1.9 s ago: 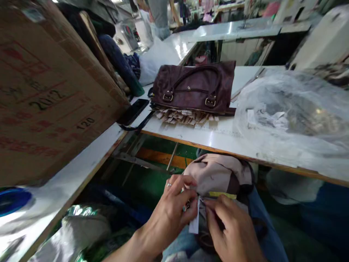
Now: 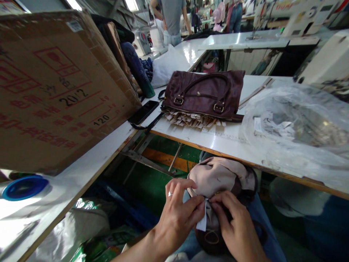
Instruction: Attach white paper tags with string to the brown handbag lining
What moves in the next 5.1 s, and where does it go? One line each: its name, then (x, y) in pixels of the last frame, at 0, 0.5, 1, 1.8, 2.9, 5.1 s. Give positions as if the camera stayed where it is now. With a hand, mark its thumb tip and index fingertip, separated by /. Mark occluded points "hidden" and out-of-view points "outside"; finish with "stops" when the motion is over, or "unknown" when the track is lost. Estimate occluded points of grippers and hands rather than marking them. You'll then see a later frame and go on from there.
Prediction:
brown handbag with taupe lining turned out: (220, 193) (221, 193) (221, 192) (225, 208) (218, 205) (221, 205)
white paper tag: (203, 218) (203, 219) (202, 218) (199, 219) (200, 207) (197, 204)
beige string with needle: (212, 236) (212, 235) (211, 235) (210, 217) (204, 213) hidden
left hand: (200, 202)/(204, 202) (202, 204)/(208, 203) (202, 201)/(206, 202) (203, 200)/(207, 200) (203, 194)/(204, 192) (202, 193)/(203, 193)
right hand: (216, 203)/(212, 208) (213, 202)/(211, 206) (217, 202)/(220, 208) (208, 166)/(208, 174) (204, 236)/(204, 244) unknown

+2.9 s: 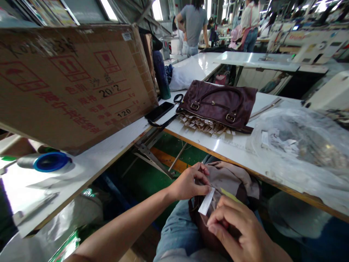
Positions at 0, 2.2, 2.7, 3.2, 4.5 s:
beige string with needle: (214, 205) hidden hidden (238, 183) (219, 172)

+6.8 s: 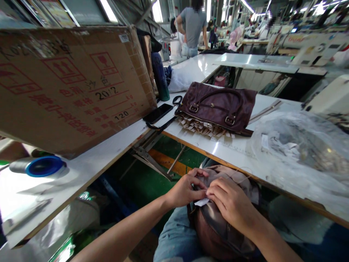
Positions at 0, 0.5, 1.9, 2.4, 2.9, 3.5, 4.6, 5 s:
brown handbag with taupe lining turned out: (225, 211) (227, 211) (228, 209) (227, 210) (227, 210) (222, 204) stops
white paper tag: (202, 202) (204, 210) (204, 198) (203, 197) (203, 198) (203, 197) (203, 199) (203, 204)
beige string with needle: (234, 180) (233, 189) hidden hidden (221, 217) (212, 204) (211, 204) (208, 193)
left hand: (210, 196)/(210, 196) (211, 197)/(212, 197) (209, 192)/(209, 194) (209, 192)/(209, 194) (209, 193)/(209, 194) (207, 193)/(208, 192) (205, 193)/(206, 193) (203, 192)/(206, 193)
right hand: (212, 195)/(209, 198) (216, 210)/(207, 203) unknown

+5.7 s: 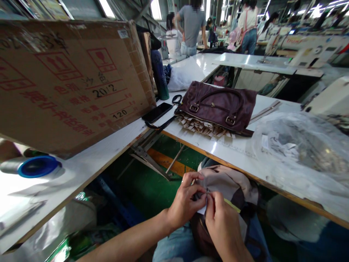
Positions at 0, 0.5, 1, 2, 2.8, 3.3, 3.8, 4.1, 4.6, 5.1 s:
brown handbag with taupe lining turned out: (225, 205) (225, 206) (225, 207) (227, 212) (227, 209) (225, 208) stops
white paper tag: (203, 209) (205, 209) (205, 207) (204, 199) stops
beige string with needle: (208, 191) (208, 223) (210, 223) (221, 223) (223, 185) (227, 180) (231, 175) (214, 187) (212, 188) (211, 189)
right hand: (212, 198)/(208, 199) (217, 203)/(213, 207) (216, 199)/(217, 197) (211, 176)/(210, 181) (242, 152)/(242, 157) unknown

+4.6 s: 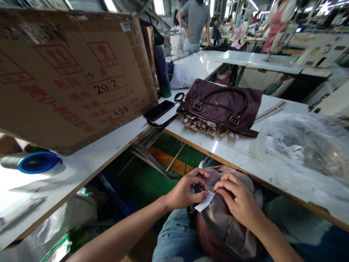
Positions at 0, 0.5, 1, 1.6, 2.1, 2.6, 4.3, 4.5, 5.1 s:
beige string with needle: (215, 189) (213, 190) (212, 189) (214, 188) (213, 191) (226, 175) hidden (231, 227) (214, 215)

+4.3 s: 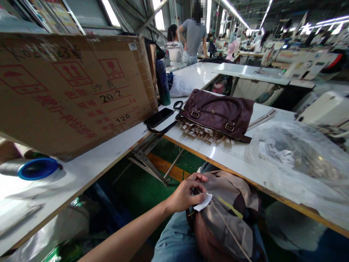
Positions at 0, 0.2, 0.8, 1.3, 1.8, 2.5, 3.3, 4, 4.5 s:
white paper tag: (203, 203) (203, 203) (204, 202) (203, 205) (203, 209) (206, 210) stops
beige string with needle: hidden (227, 226) (212, 218) (210, 222) (207, 224) (210, 228) (212, 229) (217, 234) (230, 240)

